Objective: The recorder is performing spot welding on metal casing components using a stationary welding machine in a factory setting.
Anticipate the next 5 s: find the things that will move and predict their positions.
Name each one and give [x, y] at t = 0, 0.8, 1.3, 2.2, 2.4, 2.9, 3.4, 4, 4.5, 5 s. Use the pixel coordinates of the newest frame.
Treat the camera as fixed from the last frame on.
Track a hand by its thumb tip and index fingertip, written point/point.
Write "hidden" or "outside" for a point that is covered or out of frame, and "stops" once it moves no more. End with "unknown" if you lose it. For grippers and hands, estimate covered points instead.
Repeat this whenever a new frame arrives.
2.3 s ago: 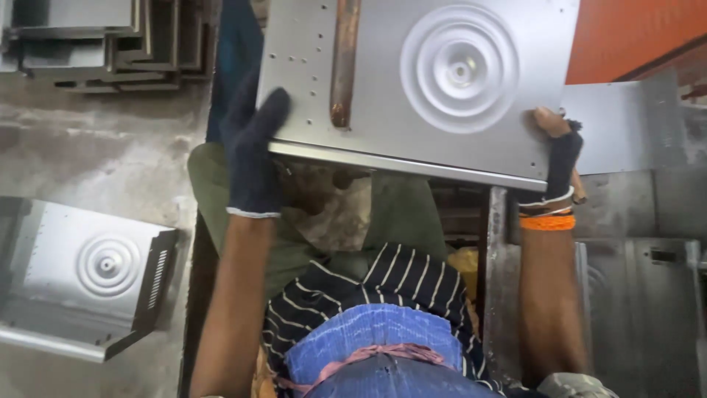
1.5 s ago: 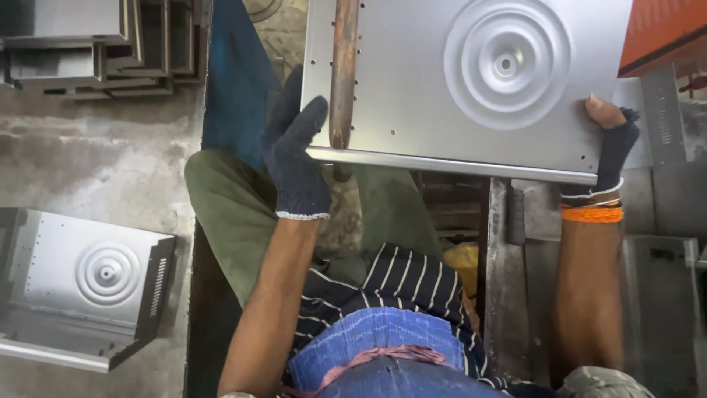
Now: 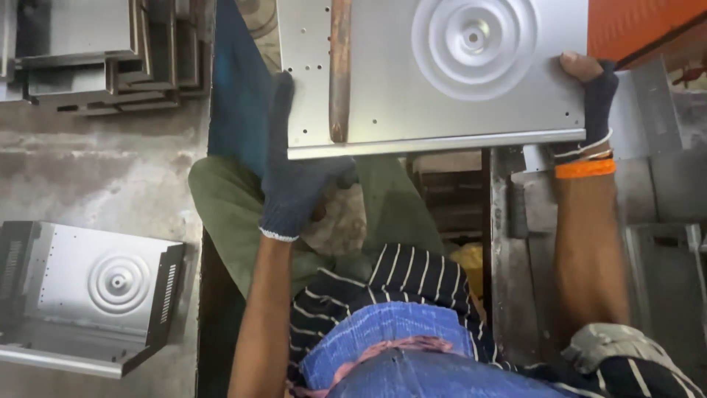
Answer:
folded metal casing with embossed rings: [433, 66] [367, 62] [311, 70] [243, 77] [259, 74] [415, 101] [405, 99] [412, 129] stops
left hand: [350, 159]/[289, 80] [281, 151]/[229, 104] [251, 168]/[171, 115] [151, 173]/[93, 105] [144, 159]/[103, 110] [271, 158]/[293, 137] [316, 120]/[304, 112] [292, 75]/[328, 101] [307, 83]/[323, 82] [301, 82]/[323, 95]
right hand: [562, 62]/[555, 70] [503, 61]/[475, 47] [444, 73]/[427, 54] [374, 87]/[371, 63] [392, 83]/[386, 56] [543, 139]/[520, 107] [452, 124]/[429, 128] [376, 95]/[410, 113] stops

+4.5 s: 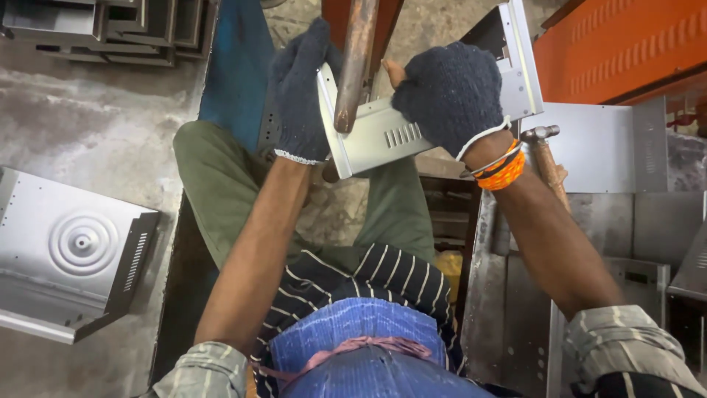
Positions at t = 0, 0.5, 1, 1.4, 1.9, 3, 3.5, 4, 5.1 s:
folded metal casing with embossed rings: [425, 111] [424, 110] [428, 98] [429, 81] [427, 81] [373, 187] [287, 144] [278, 93] [299, 77]
left hand: [323, 41]/[339, 45] [317, 38]/[336, 57] [319, 23]/[334, 42] outside/[330, 23] [318, 16]/[332, 46] [194, 167]/[236, 174] [345, 123]/[309, 157] [344, 55]/[308, 84] [357, 44]/[328, 67]
right hand: [387, 70]/[412, 93] [386, 68]/[416, 95] [392, 59]/[422, 84] [388, 45]/[413, 63] [392, 64]/[414, 71] [536, 160]/[489, 169] [424, 119]/[403, 94] [408, 56]/[387, 68] [418, 42]/[395, 62]

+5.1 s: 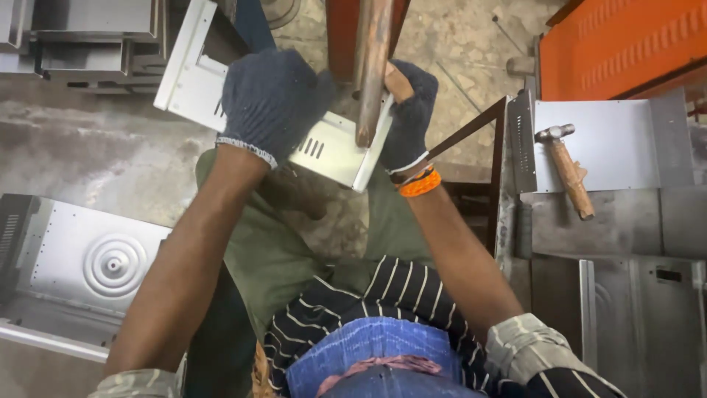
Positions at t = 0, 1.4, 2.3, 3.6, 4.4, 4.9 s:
folded metal casing with embossed rings: [276, 111] [284, 102] [285, 121] hidden outside outside
left hand: [329, 75]/[305, 98] [338, 67]/[312, 93] [344, 86]/[315, 118] outside outside/[686, 358] [626, 336]/[623, 315]
right hand: [388, 70]/[370, 88] [396, 77]/[392, 91] [409, 90]/[398, 120] outside outside outside

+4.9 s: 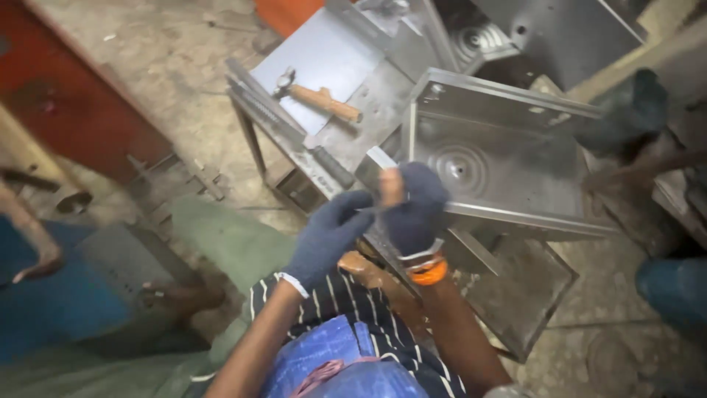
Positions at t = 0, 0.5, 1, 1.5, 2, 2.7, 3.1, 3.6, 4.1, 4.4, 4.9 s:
left hand: [367, 217]/[367, 198] [74, 360]/[78, 342] outside outside outside [59, 378]/[54, 347] [49, 356]/[67, 325] [57, 344]/[74, 320] [100, 308]/[104, 277] [83, 325]/[79, 301] outside
right hand: [385, 169]/[388, 186] [71, 376]/[59, 364] [87, 390]/[85, 381] outside [58, 361]/[39, 382] [146, 253]/[122, 269] [204, 216]/[181, 229] [191, 190]/[158, 205] [78, 277]/[79, 239] [63, 303]/[69, 281] [119, 315]/[70, 303]

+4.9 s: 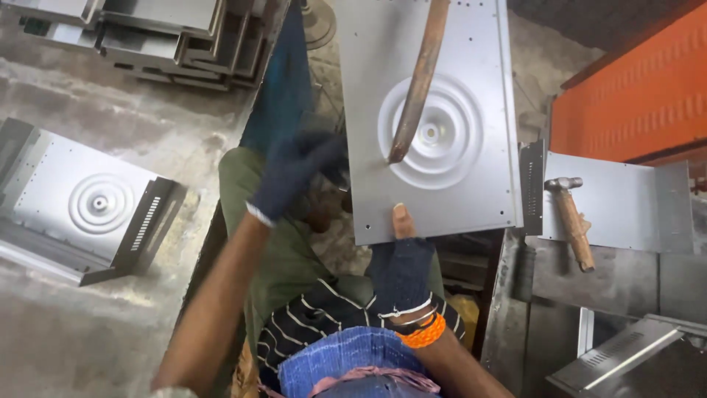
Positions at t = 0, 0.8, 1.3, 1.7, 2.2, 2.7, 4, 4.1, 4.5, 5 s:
folded metal casing with embossed rings: [429, 111] [421, 97] [413, 102] [418, 109] [423, 111] [416, 110] [411, 104] [409, 110] [411, 114] [412, 108]
narrow flanged metal panel with holes: [55, 9] [119, 48] [240, 145] [230, 183] [226, 180] [216, 208] [252, 143] [219, 149] [312, 182] [316, 133]
left hand: [337, 148]/[345, 145] [169, 99]/[162, 79] [203, 215]/[194, 201] [189, 259]/[183, 238] [214, 192]/[192, 184] [231, 201]/[249, 179] [307, 177]/[323, 177] [308, 177]/[325, 179] [322, 182]/[333, 187] [301, 126]/[330, 134]
right hand: [383, 233]/[395, 207] [379, 220]/[394, 198] [374, 217]/[388, 195] [406, 202]/[387, 194] [410, 205]/[394, 198] [407, 203]/[391, 193] [419, 206]/[410, 191] [417, 209]/[410, 193] [421, 217]/[409, 203] [417, 209]/[418, 195]

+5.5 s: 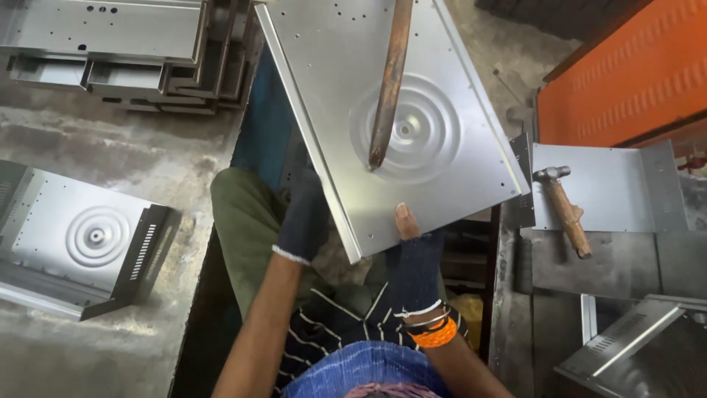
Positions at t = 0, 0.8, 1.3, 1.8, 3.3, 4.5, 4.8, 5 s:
folded metal casing with embossed rings: [392, 116] [402, 125] [406, 75] [401, 68] [423, 91] [359, 116] [337, 114] [329, 116]
narrow flanged metal panel with holes: [307, 133] [313, 125] [316, 75] [317, 66] [329, 81] [304, 176] [316, 199] [325, 205]
left hand: [317, 163]/[323, 143] [341, 179]/[348, 146] [326, 117]/[341, 114] [329, 109]/[339, 103] [344, 105]/[326, 54] [374, 206]/[375, 194] [326, 206]/[303, 192] [195, 169]/[189, 147]
right hand: [398, 215]/[402, 203] [490, 217]/[456, 196] [519, 185]/[494, 164] [532, 163]/[513, 142] [528, 105]/[497, 91] [455, 165]/[448, 145] [445, 155]/[435, 131] [442, 148]/[430, 128]

